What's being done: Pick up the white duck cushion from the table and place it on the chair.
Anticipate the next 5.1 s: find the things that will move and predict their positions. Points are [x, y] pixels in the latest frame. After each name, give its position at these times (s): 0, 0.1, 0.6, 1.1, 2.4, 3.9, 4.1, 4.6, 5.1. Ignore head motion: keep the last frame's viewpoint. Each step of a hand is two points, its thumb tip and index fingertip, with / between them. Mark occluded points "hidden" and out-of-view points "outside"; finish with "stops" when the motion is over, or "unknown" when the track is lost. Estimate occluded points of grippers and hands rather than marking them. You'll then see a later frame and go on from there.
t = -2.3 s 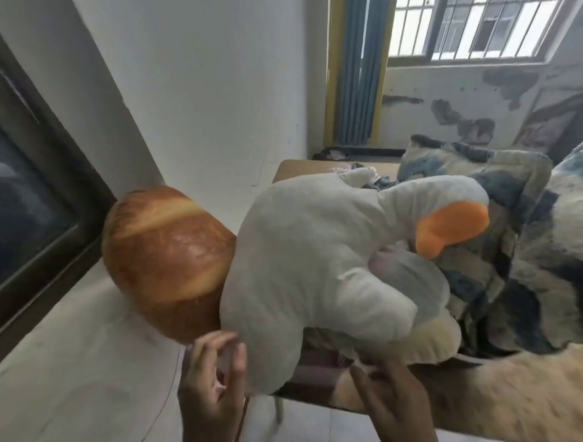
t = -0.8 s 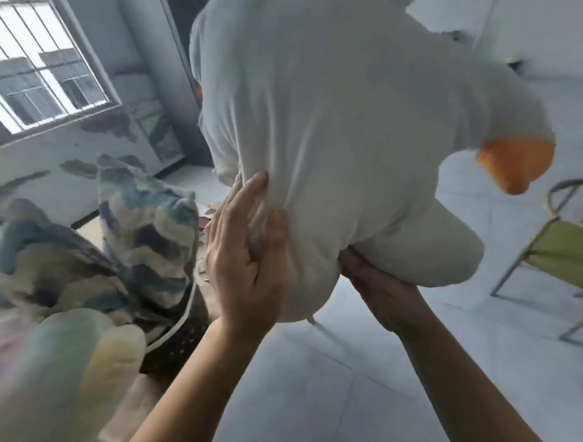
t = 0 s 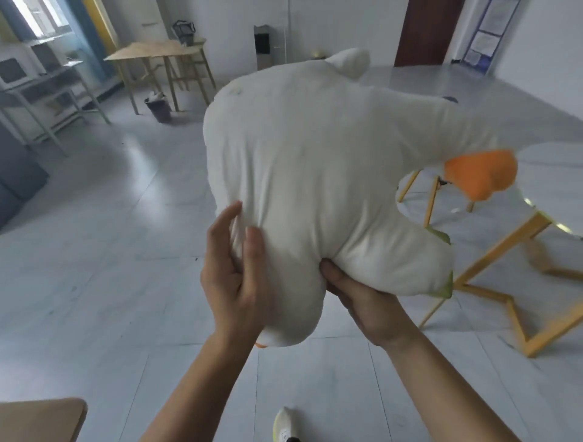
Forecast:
white duck cushion: [314, 173] [328, 138] [396, 75] [410, 51] [479, 118] [456, 124] [457, 123] [456, 126] [452, 135]
left hand: [247, 234]/[242, 212] [269, 176]/[264, 158] [362, 84]/[361, 78] [381, 59]/[383, 55] [454, 113]/[454, 127] [450, 112]/[449, 112] [444, 114]/[443, 115] [456, 115]/[458, 119] [456, 136]/[461, 134]
right hand: [319, 265]/[310, 241] [329, 210]/[325, 196] [381, 110]/[385, 104] [394, 77]/[401, 74] [460, 121]/[471, 122] [452, 135]/[461, 140] [451, 121]/[461, 124] [460, 135]/[466, 146] [441, 148]/[451, 155]

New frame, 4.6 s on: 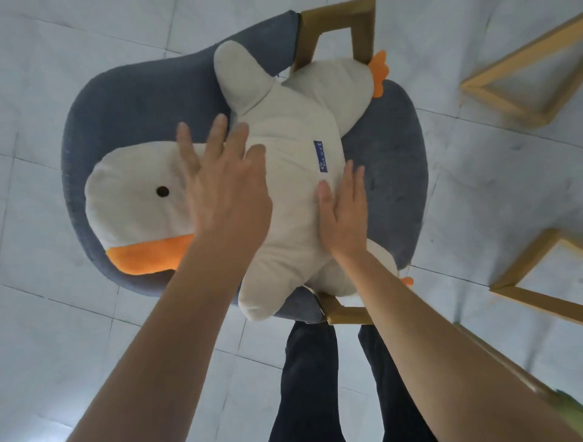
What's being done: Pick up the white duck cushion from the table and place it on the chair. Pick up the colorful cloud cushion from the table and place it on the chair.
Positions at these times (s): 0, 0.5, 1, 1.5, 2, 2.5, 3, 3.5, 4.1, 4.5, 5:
white duck cushion: [278, 178] [283, 183] [278, 179] [272, 179] [274, 184] [273, 183] [277, 187] [282, 192] [286, 236] [286, 236] hidden
left hand: [240, 173]/[249, 151] [304, 179]/[289, 140] [304, 225]/[287, 181] [304, 210]/[284, 171] [289, 262]/[280, 228] [284, 278]/[279, 246] [287, 230]/[267, 190] [290, 293]/[279, 261] unknown
right hand: [323, 185]/[348, 165] [332, 266]/[347, 219] [335, 125]/[365, 103] [303, 120]/[312, 95] [313, 185]/[323, 152] [332, 263]/[343, 217] [334, 280]/[354, 225] [342, 276]/[365, 240] unknown

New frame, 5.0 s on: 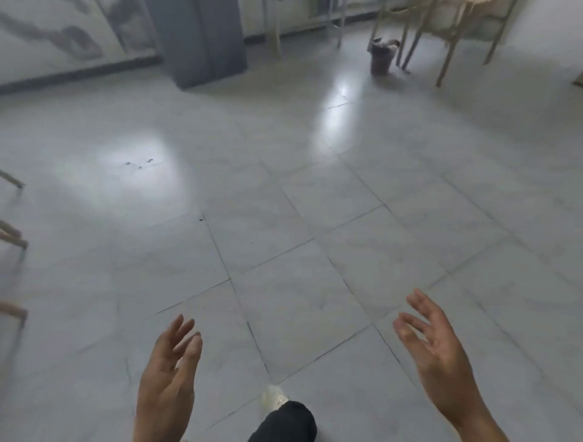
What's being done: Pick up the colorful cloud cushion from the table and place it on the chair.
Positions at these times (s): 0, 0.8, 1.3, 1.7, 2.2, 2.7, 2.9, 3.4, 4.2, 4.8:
left hand: [199, 331]/[184, 313] outside outside outside unknown
right hand: [398, 326]/[411, 289] [16, 184]/[20, 168] outside outside outside outside outside outside unknown

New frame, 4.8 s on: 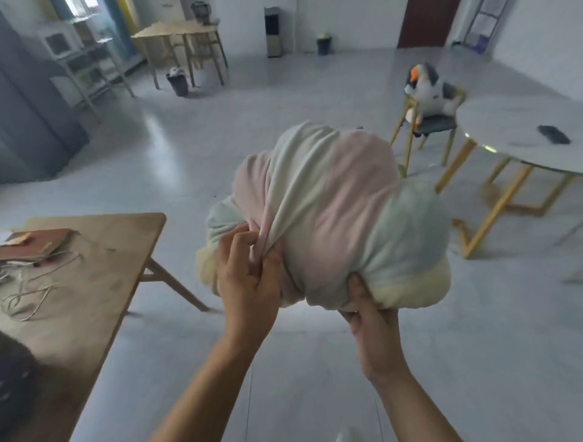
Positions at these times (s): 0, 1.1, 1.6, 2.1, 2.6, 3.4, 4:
pastel striped cloud cushion: [326, 219] [442, 97] [415, 120] [372, 151] [365, 154] [360, 159] [360, 157]
left hand: [271, 246]/[267, 246] [384, 93]/[387, 103] [405, 100]/[399, 109] [373, 133]/[359, 144] [362, 143]/[361, 145] [358, 146]/[356, 141] [374, 152]/[373, 150]
right hand: [349, 278]/[362, 253] [455, 99]/[467, 95] [443, 109]/[440, 115] [390, 145]/[392, 154] [375, 153]/[375, 160] [367, 146]/[369, 148] [368, 159]/[376, 167]

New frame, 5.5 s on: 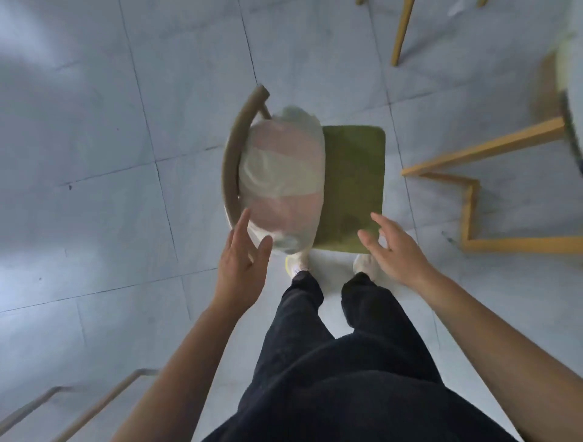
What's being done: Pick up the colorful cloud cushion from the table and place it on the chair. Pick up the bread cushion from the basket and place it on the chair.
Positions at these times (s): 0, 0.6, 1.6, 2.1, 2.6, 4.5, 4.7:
left hand: [270, 236]/[249, 209] outside outside outside outside unknown
right hand: [360, 230]/[371, 211] [428, 304]/[401, 222] outside outside outside unknown

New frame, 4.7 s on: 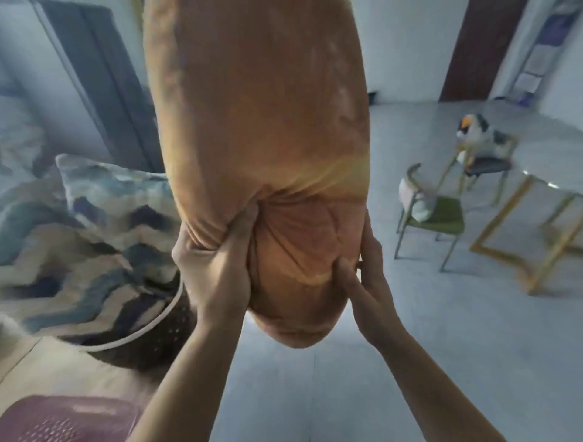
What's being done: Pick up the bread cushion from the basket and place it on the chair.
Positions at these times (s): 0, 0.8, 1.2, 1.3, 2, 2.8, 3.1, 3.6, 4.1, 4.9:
bread loaf cushion: [269, 155] outside outside outside outside outside outside outside outside outside
left hand: [250, 201]/[235, 196] outside/[565, 164] outside outside outside outside outside outside outside outside
right hand: [339, 263]/[360, 203] outside outside outside outside outside outside outside outside outside

